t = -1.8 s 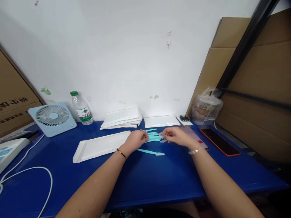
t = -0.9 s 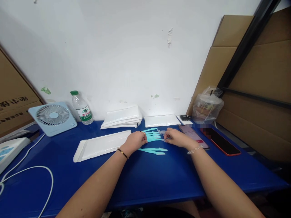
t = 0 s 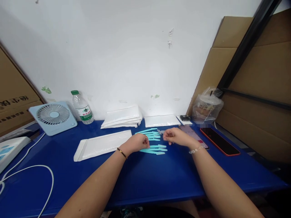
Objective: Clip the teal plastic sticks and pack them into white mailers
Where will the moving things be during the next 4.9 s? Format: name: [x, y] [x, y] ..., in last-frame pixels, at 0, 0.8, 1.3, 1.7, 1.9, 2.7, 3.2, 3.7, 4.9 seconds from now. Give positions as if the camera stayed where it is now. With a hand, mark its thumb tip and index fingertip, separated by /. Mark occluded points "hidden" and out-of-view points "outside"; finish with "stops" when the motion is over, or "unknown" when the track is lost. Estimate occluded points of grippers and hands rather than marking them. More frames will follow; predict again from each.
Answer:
left hand: [149, 146]/[148, 147] [146, 138]/[145, 138] [147, 138]/[146, 138] [147, 141]/[146, 140] [145, 140]/[145, 138] [142, 135]/[142, 136] [147, 139]/[146, 139] [145, 140]/[144, 141] [143, 137]/[142, 139]
right hand: [165, 138]/[165, 140] [165, 138]/[166, 137] [161, 138]/[162, 137] [170, 135]/[173, 135] [173, 141]/[172, 141] [161, 133]/[160, 135] [167, 129]/[165, 131] [168, 137]/[168, 137] [164, 130]/[162, 129]

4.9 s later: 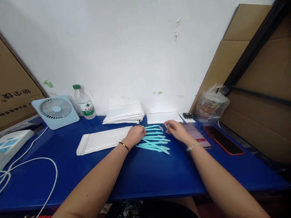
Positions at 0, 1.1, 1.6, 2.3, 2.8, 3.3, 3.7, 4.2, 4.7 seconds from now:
left hand: [145, 134]/[144, 135] [147, 131]/[146, 132] [148, 131]/[146, 132] [145, 131]/[146, 129] [143, 130]/[143, 131] [142, 129]/[142, 129] [144, 130]/[144, 130] [144, 129]/[145, 126] [143, 130]/[143, 131]
right hand: [167, 127]/[164, 126] [169, 121]/[171, 124] [165, 123]/[168, 127] [169, 130]/[168, 130] [164, 128]/[163, 126] [165, 127]/[162, 126] [162, 130]/[160, 129] [161, 128]/[162, 128] [166, 131]/[165, 132]

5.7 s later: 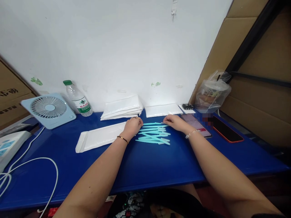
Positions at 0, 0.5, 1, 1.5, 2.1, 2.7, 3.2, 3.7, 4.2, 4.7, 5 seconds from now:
bunch of teal plastic sticks: [153, 134] [153, 134] [153, 134] [153, 134] [153, 134] [153, 134] [153, 135] [157, 135] [160, 122] [153, 135] [173, 122]
left hand: [142, 124]/[141, 125] [141, 124]/[142, 125] [141, 125]/[142, 125] [141, 125]/[142, 125] [141, 125]/[141, 126] [141, 125]/[141, 125] [144, 125]/[144, 125] [152, 139]/[152, 134] [161, 129]/[160, 129] [165, 141]/[158, 140] [153, 146]/[154, 132]
right hand: [165, 122]/[164, 124] [164, 122]/[162, 123] [164, 123]/[163, 124] [166, 123]/[165, 124] [166, 124]/[165, 124] [164, 124]/[164, 123] [161, 126]/[159, 124] [164, 139]/[158, 135] [160, 124]/[156, 114] [156, 133]/[148, 126] [168, 115]/[170, 120]

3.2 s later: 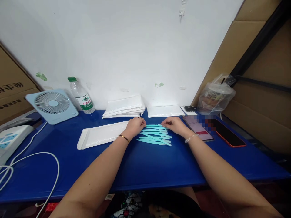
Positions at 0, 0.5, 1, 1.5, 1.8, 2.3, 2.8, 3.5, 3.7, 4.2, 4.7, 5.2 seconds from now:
white bubble mailer: [105, 134] [105, 134] [105, 134] [105, 134] [105, 134] [124, 126] [143, 123] [143, 123] [145, 121] [149, 119] [141, 123] [137, 119]
bunch of teal plastic sticks: [155, 135] [159, 135] [164, 122] [156, 134] [177, 123] [175, 124] [175, 125] [194, 116] [192, 111] [188, 104] [152, 97] hidden
left hand: [146, 125]/[145, 125] [154, 139]/[153, 135] [163, 130]/[162, 130] [168, 141]/[160, 140] [155, 147]/[156, 132] [126, 108]/[126, 105] [136, 112]/[118, 91] [146, 127]/[150, 118] [150, 126]/[152, 117] [155, 128]/[153, 114] [153, 120]/[149, 108] [140, 115]/[144, 104]
right hand: [163, 126]/[161, 125] [166, 139]/[160, 136] [163, 124]/[159, 114] [159, 134]/[151, 126] [172, 116]/[173, 121] [165, 117]/[165, 115] [163, 123]/[174, 125] [190, 103]/[187, 109] [196, 94]/[190, 104] [198, 84]/[191, 95] [141, 90]/[143, 90] [153, 82]/[146, 77]

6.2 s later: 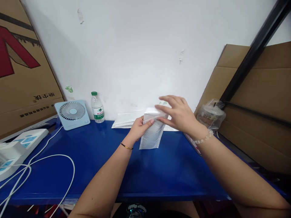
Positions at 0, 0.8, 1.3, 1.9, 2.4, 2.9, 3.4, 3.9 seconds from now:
white bubble mailer: [153, 128] [169, 124] stops
white bubble mailer: [129, 118] [132, 118] [130, 117] [141, 129] [155, 117] [144, 115] [118, 113] [133, 124]
bunch of teal plastic sticks: hidden hidden hidden hidden [166, 140] [163, 134] [159, 140] [158, 145]
left hand: [154, 121]/[155, 120] [121, 122]/[122, 122] [119, 118]/[124, 121] [125, 117]/[128, 118] [164, 107]/[154, 99] [145, 103]/[139, 99] [120, 105]/[119, 98] [123, 115]/[126, 112]
right hand: [158, 119]/[155, 110] [174, 120]/[175, 120] [144, 118]/[144, 116] [163, 138]/[159, 138] [165, 129]/[163, 129] [167, 126]/[167, 131] [166, 130]/[168, 136] [164, 131]/[162, 133]

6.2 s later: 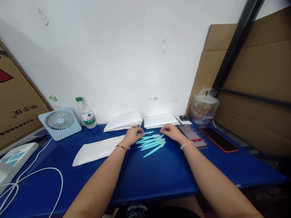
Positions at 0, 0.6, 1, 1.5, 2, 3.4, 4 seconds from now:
left hand: [144, 135]/[144, 134] [140, 133]/[139, 134] [145, 136]/[143, 134] [141, 135]/[141, 136] [148, 137]/[147, 137] [146, 137]/[146, 137] [153, 141]/[153, 138]
right hand: [161, 132]/[161, 132] [165, 130]/[167, 132] [159, 133]/[158, 133] [165, 131]/[166, 133] [161, 139]/[163, 138] [163, 135]/[165, 135] [161, 145]/[162, 144]

